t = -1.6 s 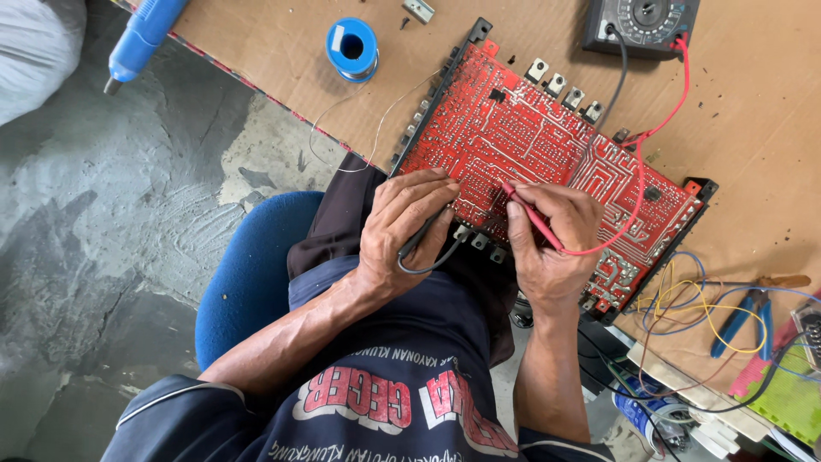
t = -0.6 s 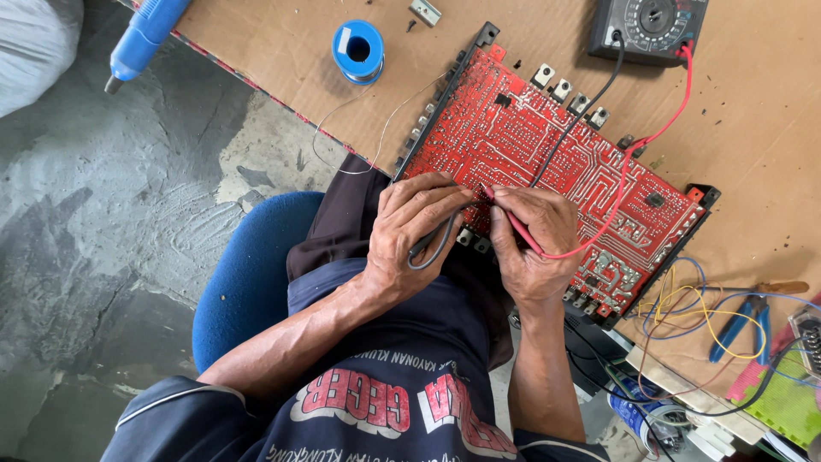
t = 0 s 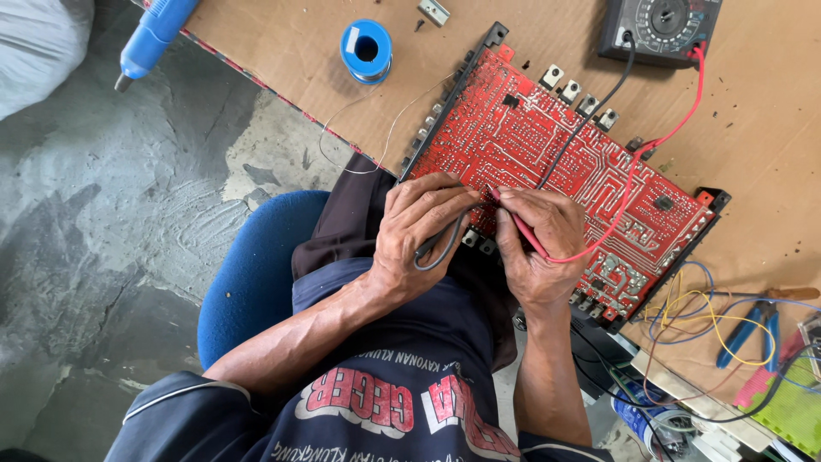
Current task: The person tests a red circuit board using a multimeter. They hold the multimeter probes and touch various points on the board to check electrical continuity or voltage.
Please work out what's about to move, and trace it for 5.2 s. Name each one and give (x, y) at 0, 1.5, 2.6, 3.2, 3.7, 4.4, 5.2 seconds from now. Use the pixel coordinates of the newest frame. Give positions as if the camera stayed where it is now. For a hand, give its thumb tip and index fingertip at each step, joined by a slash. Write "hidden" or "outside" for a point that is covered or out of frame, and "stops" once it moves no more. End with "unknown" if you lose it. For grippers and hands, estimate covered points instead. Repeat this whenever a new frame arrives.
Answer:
red multimeter probe: (522, 227) (523, 228) (525, 229) (540, 249) (546, 213) (649, 285) (632, 267)
black multimeter probe: (436, 236) (439, 236) (439, 237) (427, 257) (425, 254) (415, 268) (399, 274)
left hand: (472, 216)/(479, 195) (474, 214)/(483, 195) (474, 214)/(484, 196) (464, 225)/(473, 203) (459, 226)/(469, 206) (445, 253)/(449, 236) (424, 253)/(440, 242)
right hand: (498, 208)/(501, 197) (498, 206)/(502, 198) (498, 207)/(502, 197) (509, 224)/(512, 218) (525, 195)/(528, 181) (673, 264)/(618, 275) (645, 247)/(610, 251)

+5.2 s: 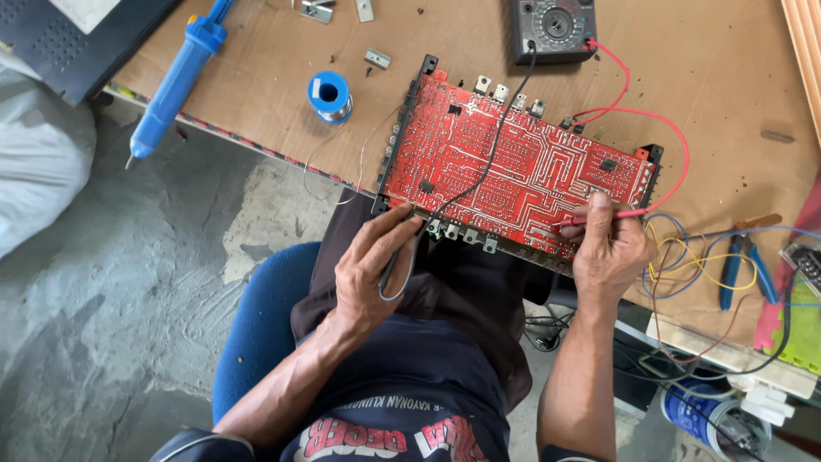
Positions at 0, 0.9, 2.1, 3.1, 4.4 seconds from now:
red multimeter probe: (600, 217) (603, 214) (528, 191) (504, 191) (503, 189)
black multimeter probe: (394, 258) (384, 226) (428, 253) (424, 238) (425, 226)
left hand: (412, 236)/(423, 220) (398, 214)/(415, 199) (439, 221)/(455, 205) (448, 217)/(453, 196) (448, 209)/(451, 189)
right hand: (603, 194)/(579, 211) (617, 195)/(590, 210) (496, 187)/(502, 179) (472, 183)/(479, 180) (473, 183)/(478, 178)

